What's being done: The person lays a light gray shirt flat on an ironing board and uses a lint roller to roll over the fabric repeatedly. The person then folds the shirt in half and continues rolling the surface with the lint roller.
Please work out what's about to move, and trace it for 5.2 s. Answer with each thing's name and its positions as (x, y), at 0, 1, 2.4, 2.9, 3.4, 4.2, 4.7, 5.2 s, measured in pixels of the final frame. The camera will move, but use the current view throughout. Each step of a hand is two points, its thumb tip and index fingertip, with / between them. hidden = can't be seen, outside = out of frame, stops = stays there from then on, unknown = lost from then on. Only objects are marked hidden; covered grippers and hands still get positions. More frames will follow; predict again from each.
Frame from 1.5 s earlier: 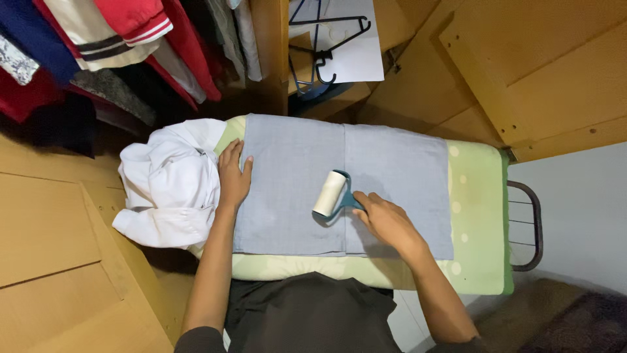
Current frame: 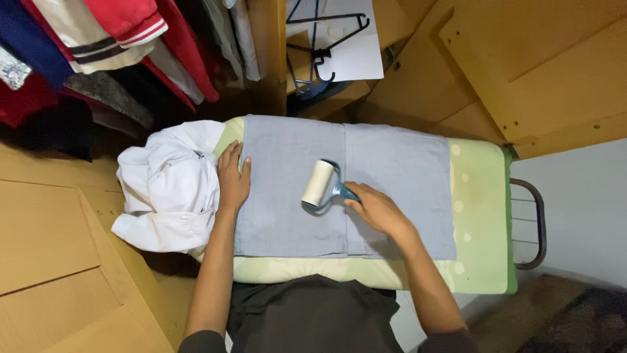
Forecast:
teal lint roller: (322, 186) (336, 186) (339, 185) (275, 164) (312, 177) (292, 166) (289, 164) (336, 178)
right hand: (347, 201)/(344, 187) (360, 201)/(354, 186) (363, 199)/(357, 183) (294, 180)/(295, 162) (332, 193)/(330, 174) (313, 183)/(313, 168) (307, 182)/(309, 167) (350, 201)/(357, 183)

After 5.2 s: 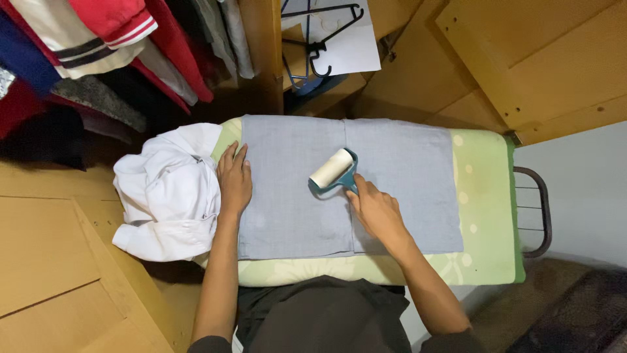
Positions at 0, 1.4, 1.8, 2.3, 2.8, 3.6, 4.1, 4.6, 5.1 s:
teal lint roller: (335, 174) (316, 157) (274, 133) (315, 161) (315, 159) (318, 162) (401, 155) (462, 165) (498, 169)
left hand: (246, 163)/(246, 146) (255, 138)/(248, 121) (244, 136)/(243, 122) (257, 141)/(249, 125) (257, 142)/(249, 124) (258, 141)/(248, 125) (304, 142)/(297, 122) (386, 162)/(389, 142) (416, 178)/(420, 158)
right hand: (350, 196)/(356, 177) (336, 176)/(337, 165) (291, 151)/(293, 138) (332, 179)/(334, 167) (331, 178)/(333, 167) (330, 183)/(332, 168) (397, 181)/(407, 169) (442, 185)/(456, 181) (470, 185)/(482, 185)

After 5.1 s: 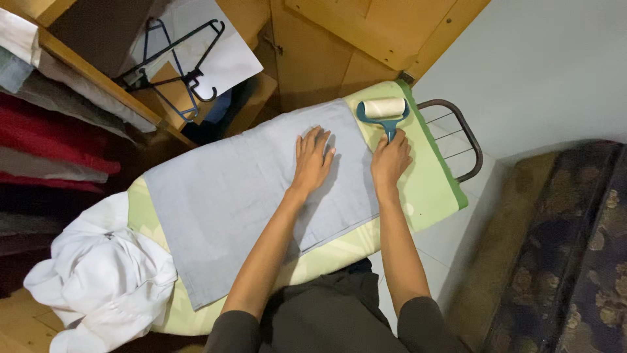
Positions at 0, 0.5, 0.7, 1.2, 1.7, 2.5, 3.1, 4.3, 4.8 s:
teal lint roller: (385, 115) (355, 125) stops
light gray shirt: (269, 194) (269, 194) (269, 194) (266, 194) (268, 194) (244, 195) (257, 197) stops
left hand: (332, 153)/(327, 133) (254, 163)/(243, 150) (220, 173)/(204, 164) (168, 186)/(145, 192) (173, 174)/(164, 167) (124, 194)/(109, 183) (173, 182)/(149, 176) (316, 177)/(318, 162) (332, 185)/(328, 170)
right hand: (383, 137)/(394, 132) (336, 133)/(353, 117) (334, 133)/(356, 119) (332, 112)/(345, 104) (325, 113)/(318, 101) (346, 110)/(339, 90) (347, 148)/(338, 135) (340, 112)/(339, 122) (359, 193)/(360, 186)

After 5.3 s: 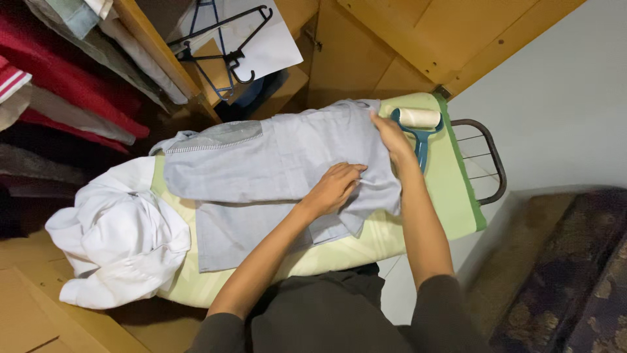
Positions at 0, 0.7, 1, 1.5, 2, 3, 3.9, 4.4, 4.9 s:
light gray shirt: (289, 181) (290, 177) (295, 177) (293, 181) (285, 181) (284, 181) (281, 194) stops
left hand: (356, 183)/(358, 180) (356, 218)/(370, 207) (356, 237)/(372, 230) (361, 245)/(372, 246) (340, 222)/(345, 211) (184, 164)/(177, 162) (179, 163)/(155, 157) (170, 162)/(138, 157) (347, 267)/(358, 244)
right hand: (372, 114)/(372, 118) (390, 96)/(387, 89) (426, 107)/(422, 104) (432, 122)/(429, 117) (387, 114)/(402, 101) (209, 257)/(203, 248) (210, 334)/(204, 328) (223, 272)/(221, 260) (356, 135)/(373, 132)

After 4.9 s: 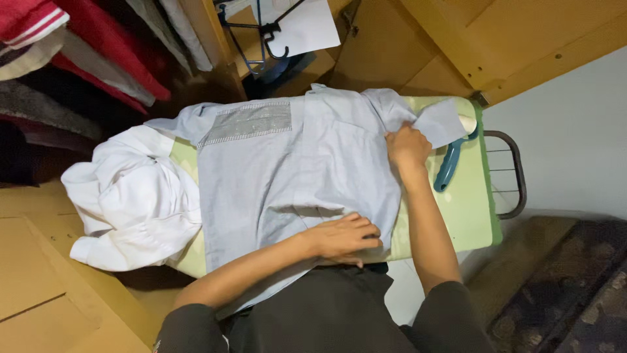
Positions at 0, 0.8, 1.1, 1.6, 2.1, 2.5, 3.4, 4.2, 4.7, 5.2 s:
light gray shirt: (302, 181) (312, 180) (312, 180) (313, 181) stops
left hand: (362, 265)/(376, 245) (420, 237)/(416, 227) (390, 262)/(398, 242) (389, 249)/(390, 241) (359, 205)/(360, 187) (322, 178)/(314, 158) (259, 109)/(258, 110) (208, 111)/(194, 105) (178, 114)/(174, 115) (200, 139)/(176, 136)
right hand: (386, 134)/(403, 134) (412, 114)/(421, 99) (405, 116)/(417, 102) (407, 122)/(415, 103) (410, 133)/(425, 114) (409, 123)/(421, 101) (431, 89)/(439, 89) (383, 94)/(394, 85) (306, 124)/(309, 107) (285, 158)/(282, 138)

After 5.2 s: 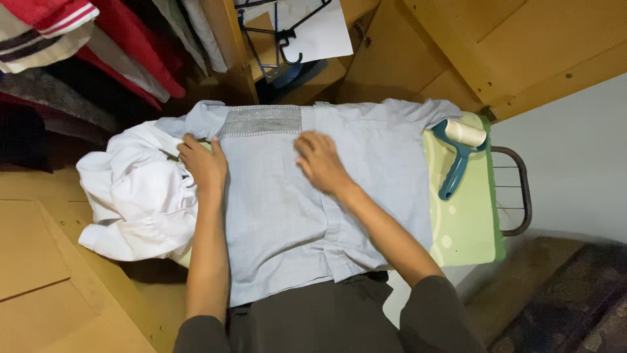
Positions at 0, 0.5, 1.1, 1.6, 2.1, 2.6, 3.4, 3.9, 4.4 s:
left hand: (215, 140)/(192, 136) (207, 139)/(191, 128) (213, 140)/(194, 123) (280, 166)/(277, 145) (362, 196)/(369, 173) (369, 171)/(370, 144) (372, 170)/(371, 142) (367, 158)/(358, 131) (357, 154)/(356, 128)
right hand: (297, 165)/(296, 146) (233, 254)/(211, 251) (204, 266)/(198, 264) (268, 233)/(263, 224) (412, 141)/(432, 140) (430, 132)/(438, 127) (405, 155)/(402, 146) (428, 147)/(432, 146) (426, 141)/(422, 131)

